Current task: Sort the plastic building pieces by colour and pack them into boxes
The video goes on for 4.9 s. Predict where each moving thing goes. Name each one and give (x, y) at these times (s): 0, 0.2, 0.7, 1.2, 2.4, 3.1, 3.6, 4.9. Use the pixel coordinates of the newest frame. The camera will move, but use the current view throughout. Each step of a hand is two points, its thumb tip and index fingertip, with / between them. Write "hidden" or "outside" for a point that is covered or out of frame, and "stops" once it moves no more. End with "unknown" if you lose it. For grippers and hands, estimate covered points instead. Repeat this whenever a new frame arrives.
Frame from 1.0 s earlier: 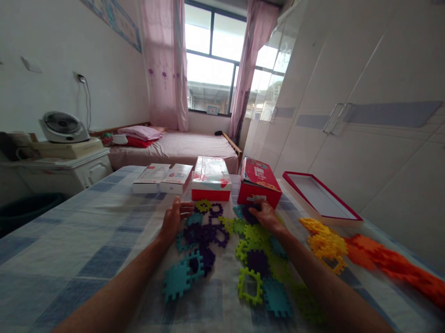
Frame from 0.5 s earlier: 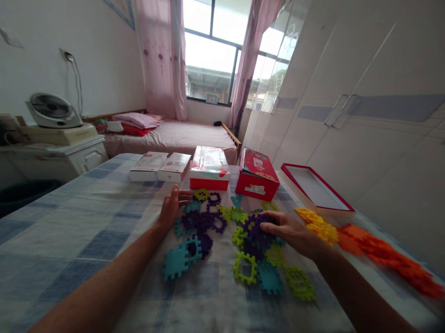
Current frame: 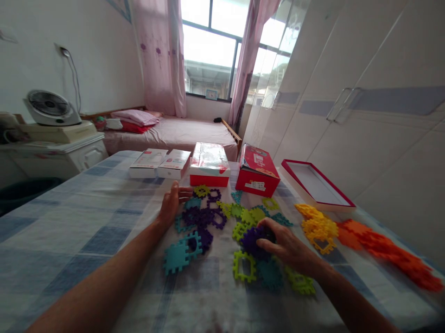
bunch of purple building pieces: (257, 240) (251, 217) (193, 216) (190, 220) (196, 193) (177, 185) (180, 186) (181, 186)
teal lattice piece: hidden hidden hidden hidden (206, 229) (204, 214) (181, 228) (181, 228)
left hand: (177, 182)/(191, 192) (178, 181)/(192, 193) (180, 181)/(192, 193) (180, 182)/(193, 193) (198, 191)/(197, 187) (179, 182)/(176, 182) (183, 183)/(180, 183) (186, 184)/(183, 184)
right hand: (260, 240)/(259, 232) (253, 218)/(249, 209) (193, 215)/(195, 208) (192, 223)/(194, 203) (211, 195)/(211, 188) (203, 224)/(202, 200) (219, 242)/(205, 211) (207, 230)/(204, 212)

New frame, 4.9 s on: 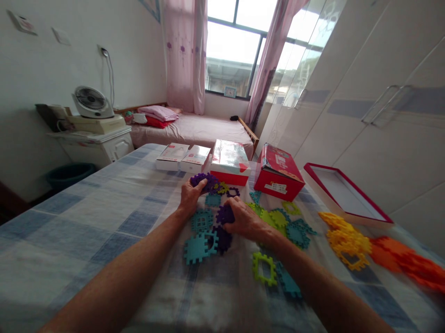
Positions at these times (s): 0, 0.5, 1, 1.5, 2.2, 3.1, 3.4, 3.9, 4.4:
stack of purple building pieces: (225, 217) (239, 214) (227, 229) (220, 246) (259, 234) (417, 287) (400, 289) stops
pile of yellow building pieces: (347, 240) (347, 240) (347, 240) (347, 240) (347, 240) (347, 240) (348, 240) (338, 231) (341, 232)
right hand: (227, 227)/(224, 209) (237, 227)/(235, 209) (227, 237)/(227, 215) (226, 264)/(219, 236) (246, 247)/(249, 223) (374, 277)/(401, 266) (361, 262)/(361, 253) (337, 241)/(338, 237) (262, 217)/(256, 209)

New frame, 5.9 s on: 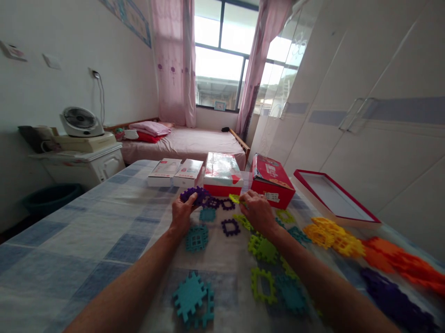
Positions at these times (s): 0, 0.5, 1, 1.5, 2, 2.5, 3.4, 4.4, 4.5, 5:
bunch of purple building pieces: (195, 196) (194, 195) (195, 196) (194, 196) (194, 195) (194, 196) (195, 195) (216, 199) (224, 203) (352, 274)
purple square frame piece: (230, 227) (230, 227) (230, 227) (232, 225) (212, 198) (214, 196) hidden hidden hidden hidden
small purple frame piece: (227, 204) (227, 204) (233, 219) (230, 220) (213, 196) (216, 193) hidden hidden hidden hidden
left hand: (198, 193)/(194, 192) (197, 193)/(194, 192) (197, 193)/(194, 192) (197, 193)/(194, 192) (197, 192)/(193, 192) (196, 192)/(193, 192) (195, 192)/(192, 192) (207, 195)/(209, 195) (206, 193)/(217, 195) (201, 190)/(214, 195)
right hand: (242, 204)/(241, 203) (230, 206)/(228, 201) (232, 217)/(232, 218) (230, 228)/(231, 220) (213, 204)/(215, 199) (215, 197)/(216, 198) (211, 202)/(215, 200) (213, 199)/(214, 197) (225, 203)/(225, 203) (356, 273)/(336, 257)

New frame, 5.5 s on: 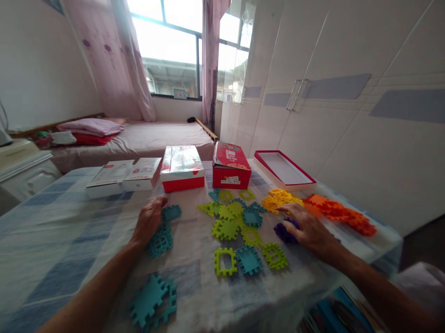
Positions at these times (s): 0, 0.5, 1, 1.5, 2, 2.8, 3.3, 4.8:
teal square frame piece: (166, 302) (166, 302) (177, 266) stops
teal lattice piece: (161, 241) (161, 241) (180, 238) (190, 237) (190, 237) hidden hidden hidden
solid teal square piece: (248, 259) (248, 259) (224, 252) stops
teal toothed piece: (252, 216) (252, 216) (252, 216) (251, 214) (250, 217) (184, 220) (181, 217) (181, 217)
lime green lattice piece: (274, 256) (274, 256) (241, 242) (238, 240) stops
left hand: (162, 196)/(170, 200) (183, 231)/(180, 206) (172, 286)/(188, 237) (191, 215)/(191, 204) (192, 229)/(193, 207) (175, 205)/(185, 206) stops
right hand: (287, 223)/(277, 212) (274, 280)/(271, 246) (242, 253)/(234, 235) (249, 220)/(249, 204) (249, 225)/(247, 210) (186, 226)/(187, 204) (242, 207)/(233, 194) (214, 195)/(208, 190)

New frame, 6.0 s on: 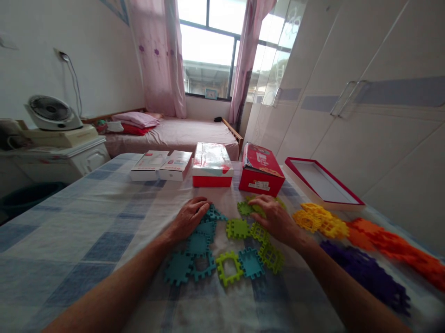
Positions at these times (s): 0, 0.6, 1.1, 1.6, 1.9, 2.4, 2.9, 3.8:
teal square frame piece: (202, 264) (202, 264) (202, 264) (202, 264) (202, 264) (202, 264) (205, 256) (214, 253)
solid teal square piece: (251, 263) (235, 230) (195, 239) stops
lime green square frame piece: (229, 268) (229, 268) (234, 253) (251, 241) (260, 235) hidden hidden hidden
lime green lattice piece: (271, 256) (271, 256) (271, 256) (274, 255) (275, 254) (265, 234) (264, 234) hidden
bunch of lime green pieces: (250, 215) (259, 213) (259, 213) (264, 209) (260, 210) (260, 210) (254, 210) (260, 213)
left hand: (208, 203)/(214, 204) (201, 195)/(208, 196) (199, 193)/(207, 196) (199, 194)/(207, 197) (200, 196)/(209, 198) (212, 214)/(213, 201) (196, 278)/(213, 226) (289, 270)/(291, 264)
right hand: (253, 217)/(248, 208) (238, 247)/(236, 219) (231, 264)/(233, 246) (240, 221)/(233, 212) (268, 258)/(263, 227) (267, 242)/(266, 222) (266, 208)/(270, 201) (283, 214)/(282, 198)

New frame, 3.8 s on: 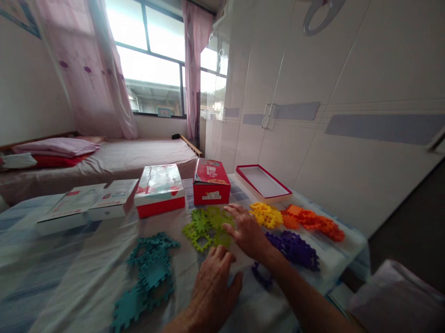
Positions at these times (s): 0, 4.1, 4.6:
bunch of orange building pieces: (315, 223) (273, 177) (288, 185)
red box lid with white inside: (263, 182) (265, 174) (276, 180)
right hand: (226, 222)/(225, 206) (274, 187)/(272, 184) (289, 203)/(285, 202)

